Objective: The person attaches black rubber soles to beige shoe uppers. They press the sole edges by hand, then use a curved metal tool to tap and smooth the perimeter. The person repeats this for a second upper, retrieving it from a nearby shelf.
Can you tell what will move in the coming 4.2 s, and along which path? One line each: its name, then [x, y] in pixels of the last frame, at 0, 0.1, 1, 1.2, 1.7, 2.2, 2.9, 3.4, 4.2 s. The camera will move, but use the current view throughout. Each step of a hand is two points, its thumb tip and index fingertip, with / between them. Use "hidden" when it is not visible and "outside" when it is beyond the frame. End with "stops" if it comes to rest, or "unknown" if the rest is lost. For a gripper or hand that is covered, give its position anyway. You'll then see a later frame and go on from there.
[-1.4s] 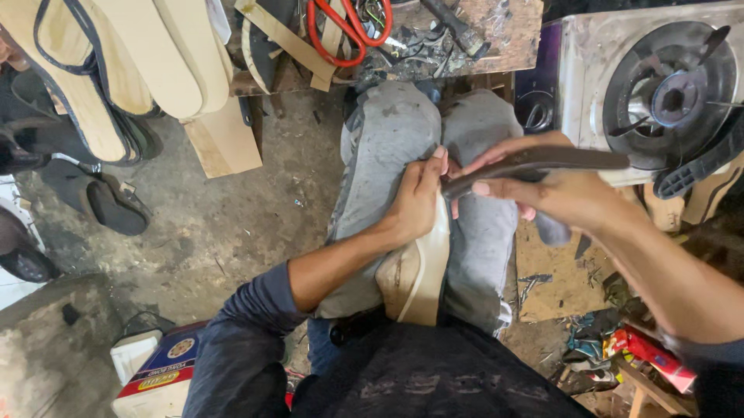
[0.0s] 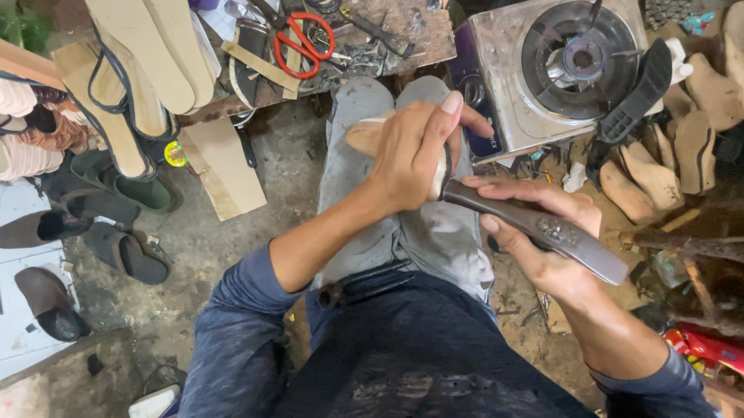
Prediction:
beige wedge shoe with black sole on a wooden last: [389, 145] [391, 148] [389, 160] [393, 161] [398, 167] [406, 169] [411, 174] [411, 182] [413, 194]
curved metal cobbler's hammer with black handle: [535, 226] [520, 220] [513, 219] [552, 201] [503, 244] [529, 288] [520, 264] [516, 243] [499, 186]
left hand: [447, 100]/[481, 135] [447, 106]/[479, 144] [450, 145]/[472, 175] [452, 153]/[476, 170] [406, 181]/[401, 168] [421, 189]/[410, 184] [434, 209]/[405, 190] [434, 226]/[396, 207] [437, 238]/[399, 209]
right hand: [491, 216]/[491, 193] [488, 216]/[487, 193] [482, 212]/[477, 188] [493, 220]/[485, 190] [483, 257]/[474, 233] [486, 279]/[483, 257] [487, 254]/[486, 240] [483, 232]/[481, 222] [465, 171]/[466, 164]

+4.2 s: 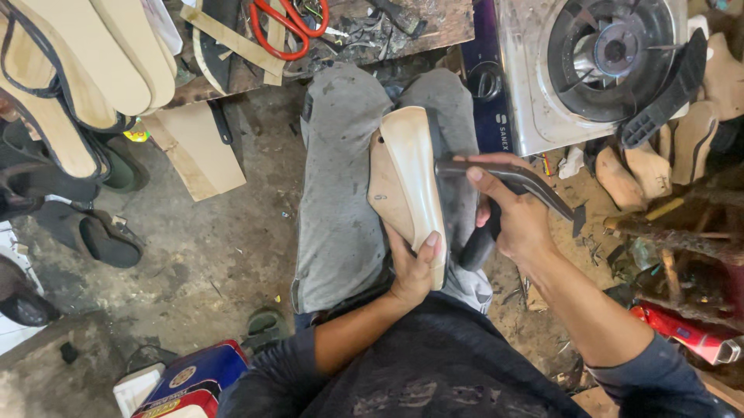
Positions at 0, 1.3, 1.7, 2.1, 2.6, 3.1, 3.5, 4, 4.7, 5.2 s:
beige wedge shoe with black sole on a wooden last: [409, 186] [409, 179] [364, 99] [424, 28] [402, 55] [384, 74] [334, 155] [397, 224] [394, 223] [397, 232]
curved metal cobbler's hammer with black handle: [502, 183] [507, 153] [433, 307] [433, 307] [433, 307] [433, 307] [435, 293] [498, 266] [493, 219] [491, 220]
left hand: [433, 237]/[393, 199] [424, 226]/[412, 193] [353, 188]/[312, 95] [373, 86]/outside [363, 102]/[389, 17] [355, 166]/[343, 50] [322, 180]/[335, 149] [394, 218]/[399, 154] [410, 163]/[416, 154] [408, 179]/[417, 167]
right hand: [472, 175]/[471, 164] [477, 150]/[476, 136] [482, 260]/[464, 229] unknown

